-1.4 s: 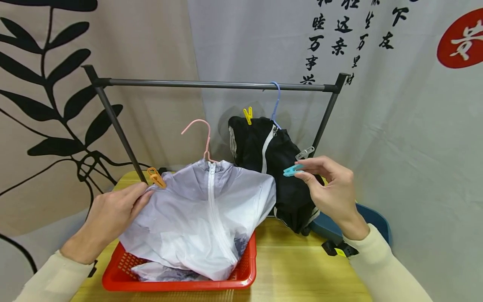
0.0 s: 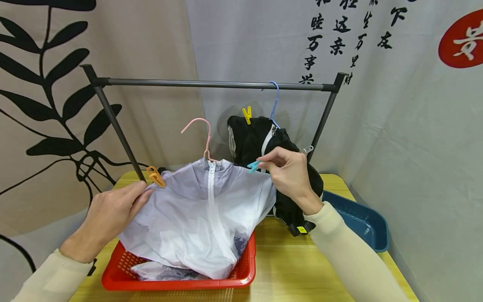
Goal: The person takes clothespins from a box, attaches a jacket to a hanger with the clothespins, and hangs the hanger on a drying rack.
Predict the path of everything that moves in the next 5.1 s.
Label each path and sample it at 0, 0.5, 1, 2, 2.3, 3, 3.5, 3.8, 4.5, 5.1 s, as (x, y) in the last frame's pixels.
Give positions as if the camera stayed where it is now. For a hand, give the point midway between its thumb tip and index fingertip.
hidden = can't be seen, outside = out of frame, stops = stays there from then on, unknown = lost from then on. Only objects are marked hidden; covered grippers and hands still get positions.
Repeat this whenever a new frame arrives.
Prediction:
white and lavender jacket: (201, 215) (201, 215) (201, 215) (200, 215) (200, 215) (202, 217) (202, 217) (203, 216) (206, 212) (210, 209)
pink hanger: (206, 152) (207, 152) (206, 152) (203, 150) (204, 150) (208, 152) (209, 154) (213, 151) (229, 144) (235, 142)
light blue clothespin: (254, 166) (248, 168) (248, 166) (248, 164) (249, 165) (253, 173) (257, 174) (259, 175) (270, 173) (275, 172)
orange clothespin: (156, 177) (156, 176) (156, 177) (152, 176) (152, 175) (155, 174) (158, 176) (163, 170) (182, 156) (189, 151)
red plastic basket: (180, 261) (180, 261) (180, 261) (180, 261) (180, 261) (180, 261) (180, 261) (180, 261) (180, 261) (179, 250)
right hand: (256, 161) (249, 162) (245, 161) (249, 176) (251, 179) (256, 190) (259, 190) (261, 189) (270, 188) (275, 187)

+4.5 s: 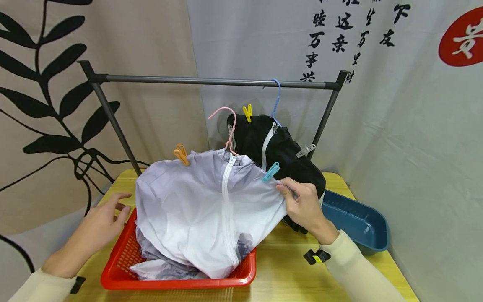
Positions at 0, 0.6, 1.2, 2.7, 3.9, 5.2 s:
white and lavender jacket: (206, 211) (211, 208) (211, 207) (214, 205) (216, 205) (221, 201)
pink hanger: (229, 143) (236, 140) (241, 137) (246, 135) (248, 135) (251, 137)
light blue clothespin: (271, 172) (276, 171) (279, 170) (282, 169) (283, 170) (286, 172)
orange clothespin: (182, 154) (189, 150) (195, 145) (199, 140) (203, 141) (207, 142)
red plastic basket: (180, 252) (180, 249) (167, 243) (162, 241) stops
left hand: (127, 201) (132, 214) (119, 215) (149, 217) (176, 214) (176, 200)
right hand: (271, 187) (276, 186) (278, 186) (281, 185) (282, 186) (285, 189)

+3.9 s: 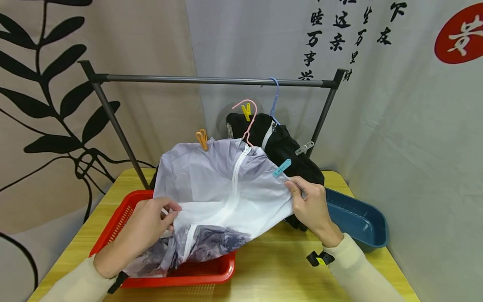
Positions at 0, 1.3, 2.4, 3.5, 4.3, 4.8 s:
white and lavender jacket: (216, 203) (221, 199) (223, 201) (219, 206) (217, 203) (222, 193)
pink hanger: (247, 133) (250, 136) (249, 137) (239, 147) (239, 146) (245, 139)
light blue clothespin: (282, 168) (285, 170) (284, 170) (276, 177) (276, 177) (282, 172)
orange clothespin: (202, 139) (206, 141) (206, 143) (199, 154) (199, 154) (204, 146)
left hand: (176, 212) (177, 198) (197, 236) (200, 245) (194, 225) (187, 197)
right hand: (281, 183) (284, 186) (283, 186) (276, 193) (276, 193) (282, 188)

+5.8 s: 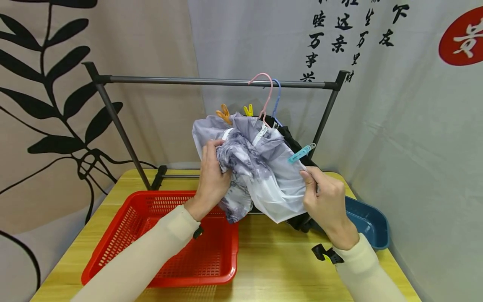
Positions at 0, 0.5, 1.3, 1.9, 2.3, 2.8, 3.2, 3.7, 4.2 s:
white and lavender jacket: (251, 164) (260, 166) (260, 168) (261, 173) (260, 174) (259, 175) stops
left hand: (222, 154) (241, 165) (248, 182) (260, 210) (239, 194) (194, 169) (151, 147) (114, 127) (117, 128)

